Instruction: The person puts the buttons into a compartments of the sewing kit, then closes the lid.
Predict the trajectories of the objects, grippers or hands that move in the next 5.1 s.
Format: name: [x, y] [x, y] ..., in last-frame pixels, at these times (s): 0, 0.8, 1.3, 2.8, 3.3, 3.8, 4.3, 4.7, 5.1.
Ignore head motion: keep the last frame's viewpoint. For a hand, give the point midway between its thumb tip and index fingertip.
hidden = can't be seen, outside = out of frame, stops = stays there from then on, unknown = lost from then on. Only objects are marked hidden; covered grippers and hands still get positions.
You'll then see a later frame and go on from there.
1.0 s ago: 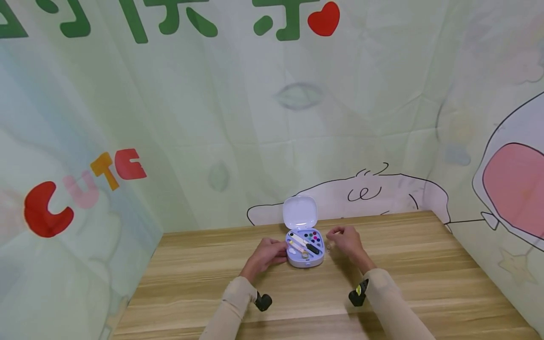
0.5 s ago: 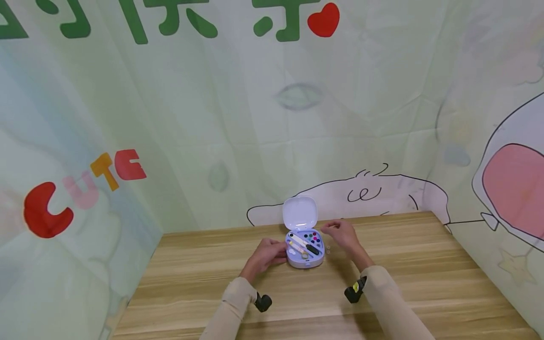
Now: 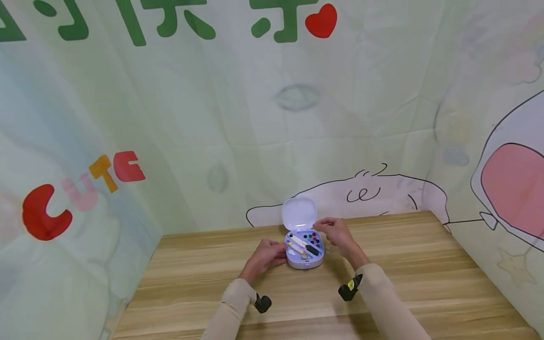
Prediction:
small yellowish button: [314, 228] [306, 237] stops
right hand: [304, 225] [297, 218] [303, 221] [317, 243] [316, 245] [317, 246] stops

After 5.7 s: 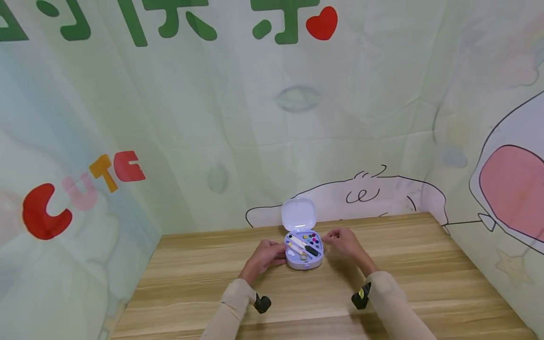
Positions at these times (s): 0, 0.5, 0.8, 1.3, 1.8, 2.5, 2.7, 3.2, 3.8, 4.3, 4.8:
small pale button: [322, 239] [313, 233] [309, 230] [305, 237] [305, 237] hidden hidden hidden hidden hidden hidden
right hand: [313, 239] [303, 232] [300, 229] [299, 223] [303, 225] [315, 232] [316, 237] [317, 246] [315, 252] stops

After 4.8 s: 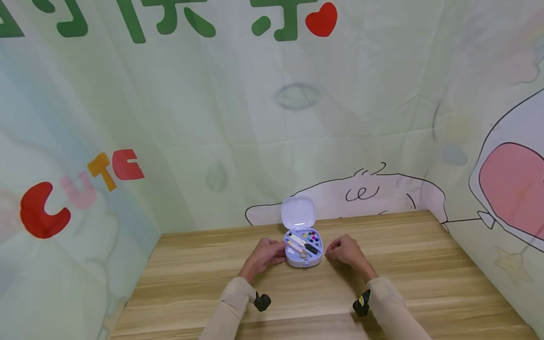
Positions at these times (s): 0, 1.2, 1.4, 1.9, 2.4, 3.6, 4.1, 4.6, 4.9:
small pale button: [326, 254] [328, 250] [328, 247] [324, 238] [317, 232] [305, 236] hidden hidden hidden
right hand: [317, 252] [319, 247] [319, 244] [315, 235] [308, 229] [305, 212] [311, 211] [307, 209] [307, 208]

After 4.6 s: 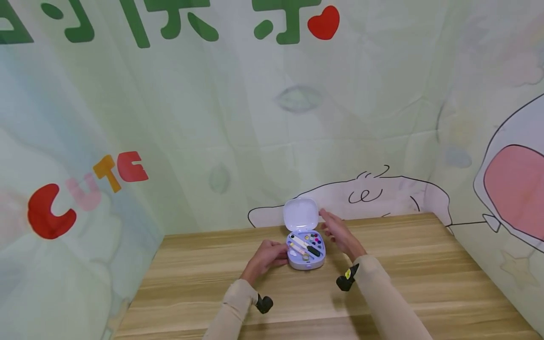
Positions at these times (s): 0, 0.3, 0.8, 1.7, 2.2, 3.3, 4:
lavender sewing kit lid: [301, 214] [301, 215] [303, 217] [304, 224] [304, 231] [305, 242] [305, 244]
right hand: [310, 211] [310, 210] [311, 211] [312, 218] [308, 226] [308, 241] [308, 242]

